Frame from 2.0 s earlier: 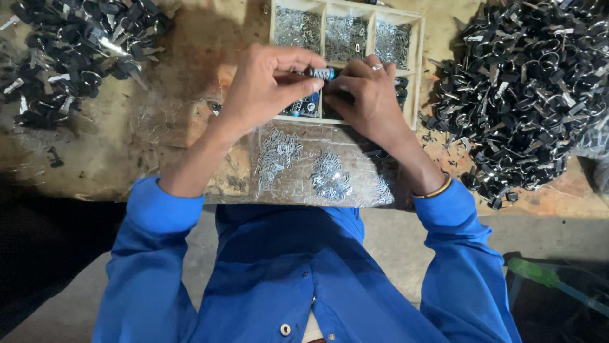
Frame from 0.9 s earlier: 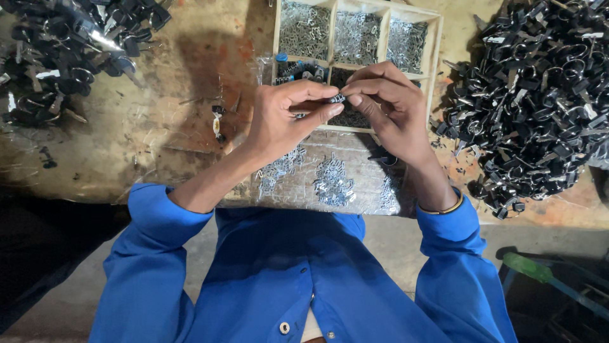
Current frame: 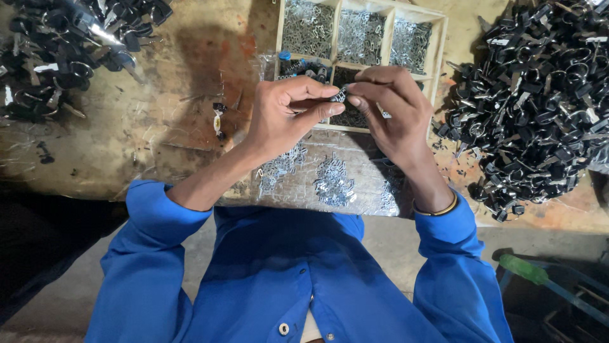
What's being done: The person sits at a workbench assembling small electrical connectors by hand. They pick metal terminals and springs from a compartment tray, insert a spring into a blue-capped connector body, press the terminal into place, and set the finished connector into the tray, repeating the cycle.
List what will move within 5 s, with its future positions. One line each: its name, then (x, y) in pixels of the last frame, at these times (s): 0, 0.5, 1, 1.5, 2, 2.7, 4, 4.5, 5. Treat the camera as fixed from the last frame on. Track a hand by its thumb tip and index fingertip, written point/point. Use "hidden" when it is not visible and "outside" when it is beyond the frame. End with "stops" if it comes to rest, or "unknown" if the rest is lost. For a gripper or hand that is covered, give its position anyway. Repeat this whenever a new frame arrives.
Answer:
right hand: (351, 98)/(354, 86) (353, 91)/(357, 86) (351, 96)/(356, 92) (346, 100)/(346, 93) (351, 100)/(352, 96) (361, 87)/(358, 74) (350, 100)/(350, 92) (356, 97)/(350, 84) (359, 86)/(369, 85)

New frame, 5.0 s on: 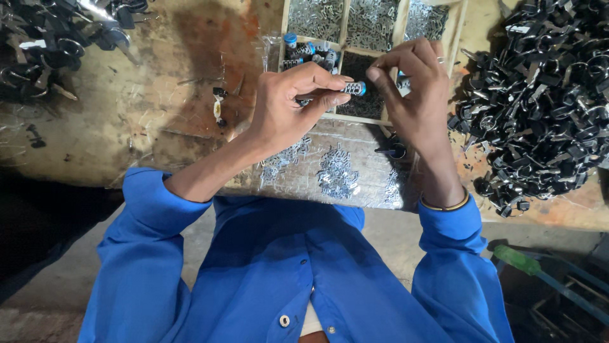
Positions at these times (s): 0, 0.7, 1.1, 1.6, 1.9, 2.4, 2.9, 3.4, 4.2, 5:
blue-capped slotted metal connector body: (353, 89) (348, 89) (354, 89) (352, 87) (348, 87) (352, 89) (332, 126) (302, 200) (308, 202) (285, 196)
left hand: (340, 94)/(340, 85) (340, 94)/(340, 85) (339, 95)/(341, 86) (340, 95)/(342, 86) (338, 93)/(342, 84) (341, 94)/(341, 85) (319, 133)/(314, 122) (295, 208)/(293, 193) (305, 212)/(301, 201) (279, 209)/(274, 198)
right hand: (369, 73)/(380, 73) (357, 88)/(360, 81) (375, 76)/(384, 72) (367, 88)/(370, 73) (358, 92)/(358, 79) (422, 95)/(423, 74) (368, 197)/(390, 202) (345, 215)/(354, 208) (333, 218)/(333, 212) (301, 208)/(302, 191)

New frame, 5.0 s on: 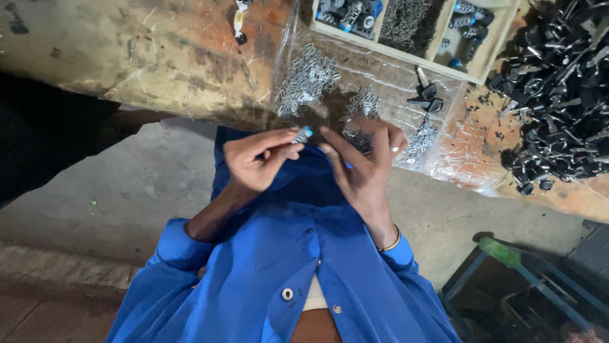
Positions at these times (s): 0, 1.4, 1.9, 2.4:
blue-capped slotted metal connector body: (302, 135) (312, 145) (304, 138) (315, 142)
left hand: (293, 149)/(290, 135) (304, 156)/(301, 144) (297, 150)/(295, 135) (308, 155)/(306, 141)
right hand: (321, 148)/(325, 126) (330, 146)/(339, 127) (326, 156)/(336, 139) (331, 151)/(334, 147)

